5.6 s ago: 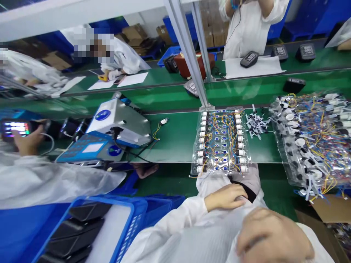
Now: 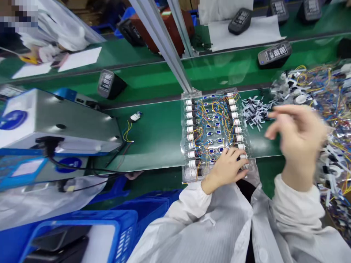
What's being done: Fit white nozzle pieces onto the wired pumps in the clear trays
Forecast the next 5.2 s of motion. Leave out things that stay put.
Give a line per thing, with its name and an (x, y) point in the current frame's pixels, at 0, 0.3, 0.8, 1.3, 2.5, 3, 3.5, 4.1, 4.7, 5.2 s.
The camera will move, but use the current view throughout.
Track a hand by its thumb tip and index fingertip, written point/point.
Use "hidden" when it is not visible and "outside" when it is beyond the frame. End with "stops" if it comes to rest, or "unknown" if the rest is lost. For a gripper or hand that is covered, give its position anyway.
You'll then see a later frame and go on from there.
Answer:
white and black nozzle piece: hidden (246, 118) (247, 150) (270, 166) (266, 169) (258, 169) (254, 167) (256, 165) (254, 168) (257, 163)

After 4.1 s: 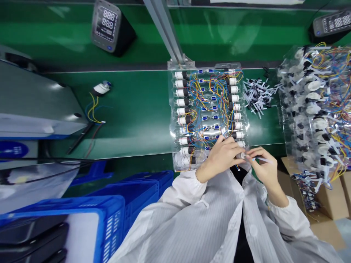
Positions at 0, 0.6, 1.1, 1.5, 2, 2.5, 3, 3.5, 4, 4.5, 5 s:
white and black nozzle piece: hidden hidden hidden (262, 115) (260, 132) (271, 142) (260, 147) (257, 147) (255, 148) (254, 147) (258, 148)
left hand: (246, 161)/(244, 153) (246, 160)/(244, 154) (246, 165)/(246, 148) (242, 163)/(244, 150) (236, 152)/(239, 147) (241, 150)/(241, 146) (242, 149)/(242, 142) (240, 147)/(242, 141) (242, 149)/(242, 141) (243, 150)/(241, 142) (247, 158)/(243, 142)
right hand: (247, 157)/(250, 159) (245, 157)/(249, 160) (258, 161)/(258, 150) (261, 119)/(262, 116) (264, 139)/(262, 136) (256, 140)/(259, 139) (245, 145)/(248, 147) (243, 144)/(247, 147) (242, 145)/(245, 147) (243, 145)/(245, 148) (262, 149)/(256, 135)

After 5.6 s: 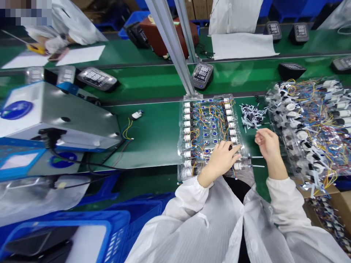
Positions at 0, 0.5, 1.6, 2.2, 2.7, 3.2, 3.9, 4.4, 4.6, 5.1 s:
white and black nozzle piece: (259, 132) (279, 139) (238, 147) (232, 153) (253, 149) stops
left hand: (240, 156)/(240, 147) (236, 153)/(238, 149) (234, 151)/(235, 140) (231, 152)/(236, 147) (237, 153)/(236, 146) stops
right hand: (258, 130)/(258, 132) (260, 143)/(263, 145) (239, 149)/(241, 150) (240, 152)/(237, 150) (241, 148)/(246, 149) (239, 148)/(242, 149) (239, 148)/(241, 151) (239, 150)/(242, 150) stops

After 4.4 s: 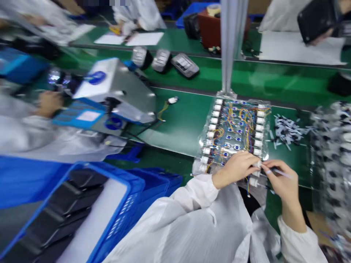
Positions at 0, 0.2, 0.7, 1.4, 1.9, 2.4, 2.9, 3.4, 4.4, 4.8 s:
white and black nozzle piece: hidden hidden hidden (275, 144) (300, 157) (277, 155) (277, 155) (275, 157) stops
left hand: (261, 171)/(260, 163) (260, 171)/(260, 162) (261, 171)/(260, 164) (261, 160)/(260, 158) (257, 158)/(260, 154) (260, 157)/(262, 152) (260, 158)/(262, 151) (261, 160)/(261, 152) stops
right hand: (263, 167)/(267, 168) (264, 167)/(267, 169) (263, 168)/(267, 169) (275, 146)/(277, 148) (291, 155)/(296, 153) (264, 153)/(268, 155) (264, 152)/(269, 157) (263, 154)/(267, 158) (265, 156)/(266, 157) (263, 155)/(263, 158)

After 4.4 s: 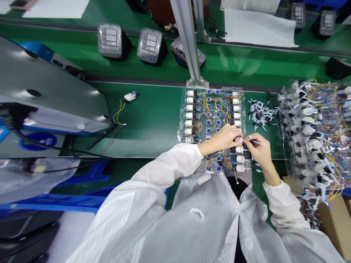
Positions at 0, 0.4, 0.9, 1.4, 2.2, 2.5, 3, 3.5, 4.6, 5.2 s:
white and black nozzle piece: hidden hidden (253, 129) (276, 129) (253, 132) (250, 132) (248, 132) (250, 133) (251, 132) hidden
white and black nozzle piece: hidden hidden hidden hidden hidden hidden hidden hidden (265, 120) (247, 124)
left hand: (243, 145)/(243, 139) (243, 146)/(243, 140) (241, 135)/(242, 132) (239, 135)/(240, 129) (240, 134)/(240, 128) (240, 134)/(239, 128) (240, 135)/(240, 130) (241, 135)/(241, 130) (236, 130)/(235, 126) (237, 128)/(237, 122)
right hand: (245, 140)/(246, 142) (243, 140)/(244, 142) (253, 128)/(255, 129) (264, 131)/(268, 129) (242, 130)/(246, 131) (241, 130)/(245, 132) (240, 131)/(243, 133) (241, 132)/(244, 134) (262, 120)/(263, 120) (239, 123)/(242, 124)

